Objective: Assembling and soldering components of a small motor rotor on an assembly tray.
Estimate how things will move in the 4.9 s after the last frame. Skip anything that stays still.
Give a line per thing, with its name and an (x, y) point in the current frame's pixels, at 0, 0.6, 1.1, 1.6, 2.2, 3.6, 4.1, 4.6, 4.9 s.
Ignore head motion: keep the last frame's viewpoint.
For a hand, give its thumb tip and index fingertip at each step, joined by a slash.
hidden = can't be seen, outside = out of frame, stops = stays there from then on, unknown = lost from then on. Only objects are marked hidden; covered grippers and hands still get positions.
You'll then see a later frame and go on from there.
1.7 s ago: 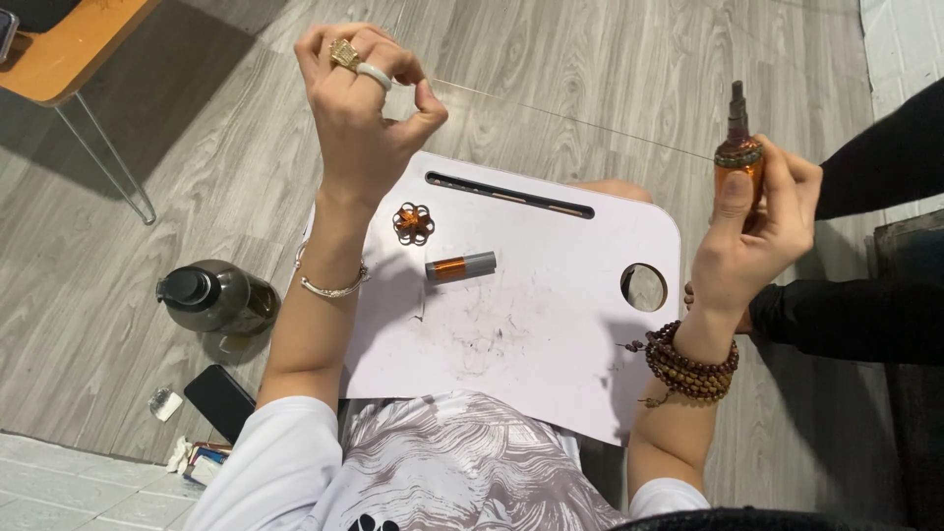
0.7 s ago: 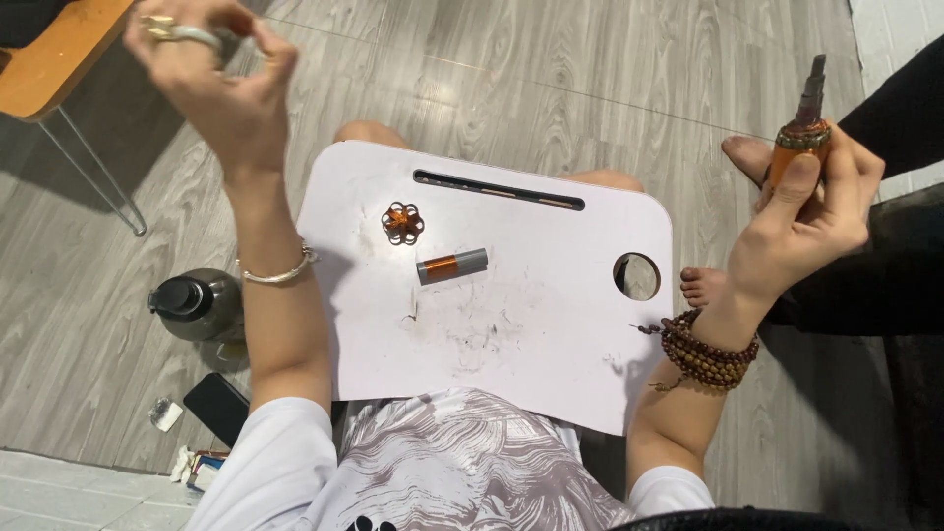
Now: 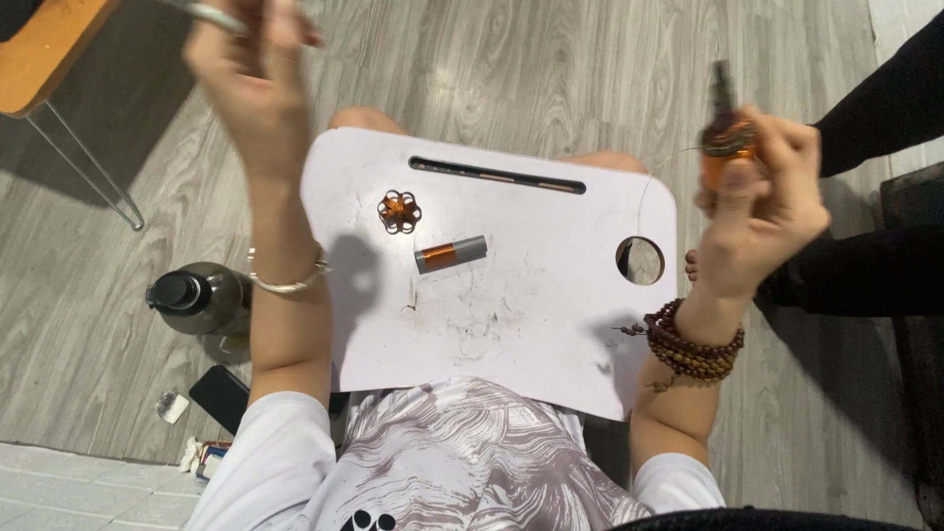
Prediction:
copper-wound motor rotor: (727, 150) (588, 192) (578, 201) (598, 186) (602, 190) (594, 186) (593, 182) (602, 182) (606, 191)
thin copper wire: (649, 174) hidden hidden (550, 265) hidden (536, 263) stops
left hand: outside/(298, 20) (558, 201)/(570, 186) (550, 195)/(549, 185) (569, 207)/(565, 203) (566, 208)/(566, 203) (558, 194)/(567, 190) (560, 199)/(561, 197) (575, 201)/(573, 180) (574, 205)/(575, 193)
right hand: (746, 163)/(742, 114) (619, 181)/(574, 170) (605, 194)/(563, 180) (607, 208)/(613, 149) (616, 215)/(626, 154) (604, 206)/(618, 151) (608, 203)/(609, 151) (608, 201)/(632, 149) (609, 212)/(637, 164)

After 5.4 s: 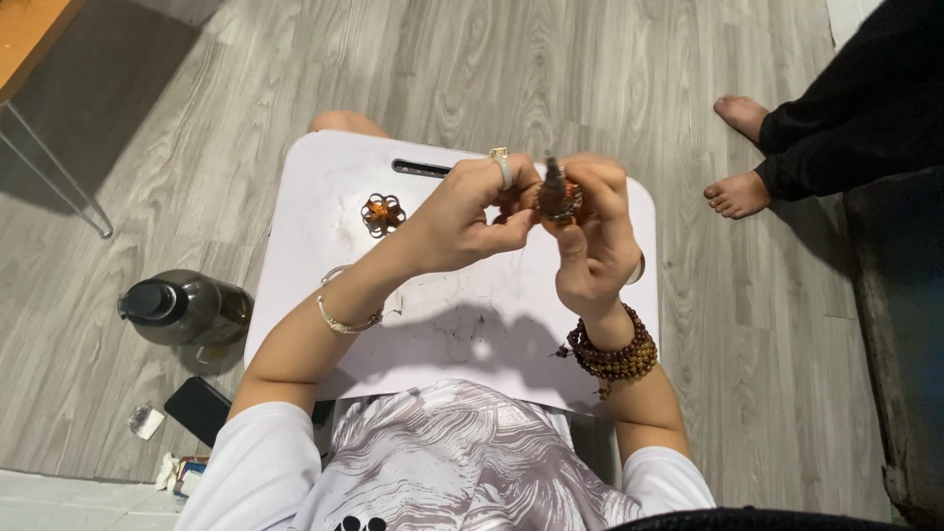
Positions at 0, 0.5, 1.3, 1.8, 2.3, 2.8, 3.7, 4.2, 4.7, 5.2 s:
copper-wound motor rotor: (558, 201) (549, 190) (550, 182) (572, 176) (601, 167) (623, 166) (660, 162) (651, 161) (621, 169) (656, 154)
thin copper wire: (515, 262) (503, 259) (504, 256) (505, 254) (546, 208) (529, 223) (590, 132) (503, 174) (466, 125) (517, 143)
left hand: (541, 214)/(531, 216) (516, 195)/(511, 194) (515, 192)/(504, 172) (539, 202)/(542, 205) (519, 195)/(527, 207) (518, 203)/(517, 198) (396, 141)/(392, 168) (382, 120)/(387, 136) (350, 72)/(337, 85) (401, 155)/(391, 156)
right hand: (568, 227)/(574, 168) (566, 215)/(565, 157) (539, 205)/(557, 146) (562, 206)/(579, 138) (600, 188)/(614, 128) (622, 191)/(639, 127) (660, 183)/(676, 125) (643, 180)/(661, 128) (612, 189)/(627, 128) (647, 171)/(657, 117)

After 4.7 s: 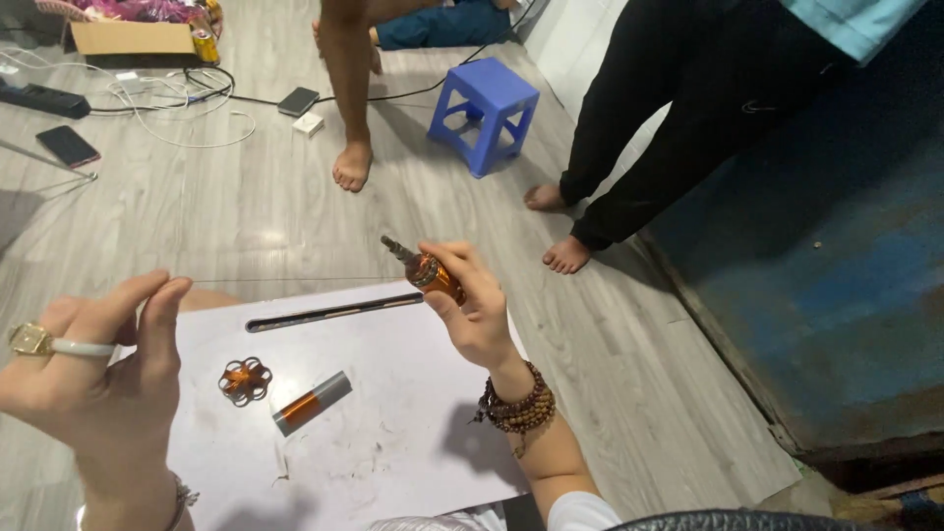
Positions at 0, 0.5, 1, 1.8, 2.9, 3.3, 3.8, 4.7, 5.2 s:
copper-wound motor rotor: (431, 276) (453, 258) (448, 259) (444, 264) (397, 295) (408, 280) (446, 272) (515, 245) (541, 239)
thin copper wire: (295, 280) (343, 281) hidden hidden hidden hidden (265, 268) (304, 245) (324, 235)
left hand: (172, 270)/(161, 283) (239, 322)/(229, 326) (258, 301)/(233, 283) (244, 259)/(230, 231) (339, 296)/(337, 298) (284, 279)/(283, 290) (203, 269)/(200, 272) (46, 258)/(24, 263) outside
right hand: (428, 292)/(424, 247) (450, 271)/(445, 233) (456, 267)/(444, 233) (449, 268)/(439, 235) (407, 297)/(388, 268) (421, 281)/(399, 255) (458, 275)/(436, 246) (530, 243)/(506, 228) (560, 235)/(532, 218)

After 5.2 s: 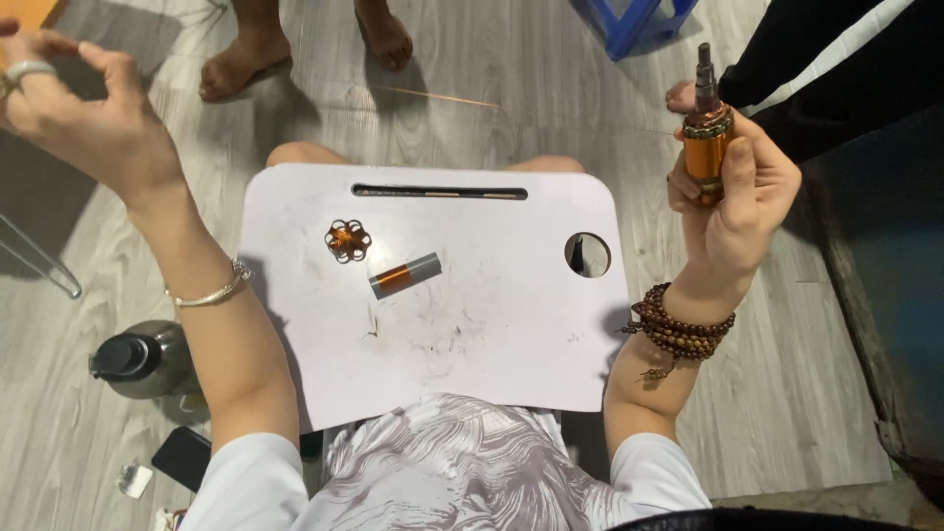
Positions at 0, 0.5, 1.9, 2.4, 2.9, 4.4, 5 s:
copper-wound motor rotor: (708, 143) (858, 136) (521, 221) (517, 235) (511, 222) (515, 173) (524, 178)
thin copper wire: (435, 97) hidden hidden hidden hidden (431, 284) (446, 282)
left hand: (85, 52)/(77, 58) (18, 62)/(51, 92) (478, 203)/(487, 191) (480, 236)/(495, 205) (484, 238)/(500, 184) (507, 209)/(499, 153) (512, 213)/(506, 155)
right hand: (743, 143)/(702, 113) (892, 146)/(856, 100) (535, 197)/(508, 157) (526, 213)/(497, 210) (535, 212)/(499, 182) (525, 194)/(533, 185) (535, 193)/(541, 187)

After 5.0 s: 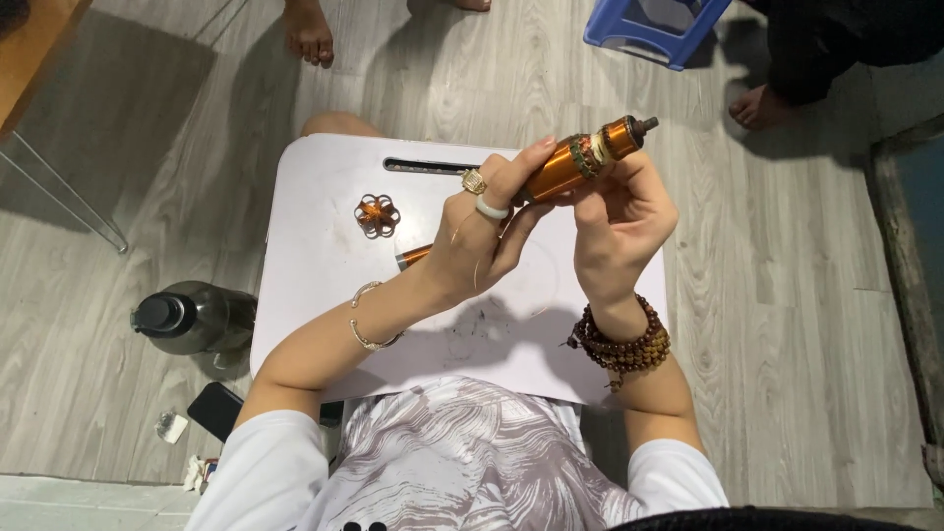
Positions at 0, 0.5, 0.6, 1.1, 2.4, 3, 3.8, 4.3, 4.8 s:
copper-wound motor rotor: (568, 165) (563, 169) (543, 175) (551, 150) (515, 111) (486, 79) (454, 50) (431, 40) (433, 64)
thin copper wire: (475, 270) (461, 269) (472, 272) (528, 286) (509, 208) (486, 210) (455, 213) (483, 200) (500, 204)
left hand: (551, 202)/(552, 139) (549, 206)/(544, 143) (539, 202)/(529, 141) (535, 187)/(531, 123) (492, 138)/(491, 96) (470, 113)/(472, 74) (428, 68)/(452, 76) (417, 65)/(431, 63) (432, 99)/(441, 54)
right hand: (578, 181)/(585, 174) (598, 183)/(606, 172) (628, 169)/(627, 169) (567, 172)/(574, 167) (556, 176)/(544, 175) (590, 194)/(570, 200) (475, 311)/(427, 289) (455, 307)/(451, 311) (588, 191)/(579, 143)

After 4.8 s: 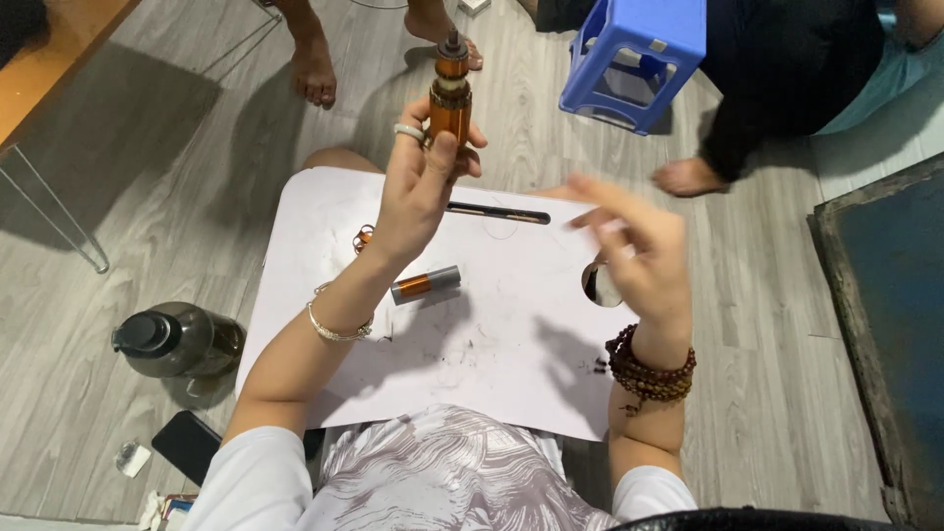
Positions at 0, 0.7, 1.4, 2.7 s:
copper-wound motor rotor: (450, 111) (517, 175) (517, 187) (331, 135)
thin copper wire: (501, 233) (480, 270) (463, 301) (451, 194)
left hand: (449, 139)/(456, 103) (512, 200)/(514, 153) (513, 210)/(517, 166) (337, 182)/(358, 124)
right hand: (579, 226)/(572, 184) (523, 207)/(519, 203) (517, 207)/(508, 213) (512, 186)/(511, 197)

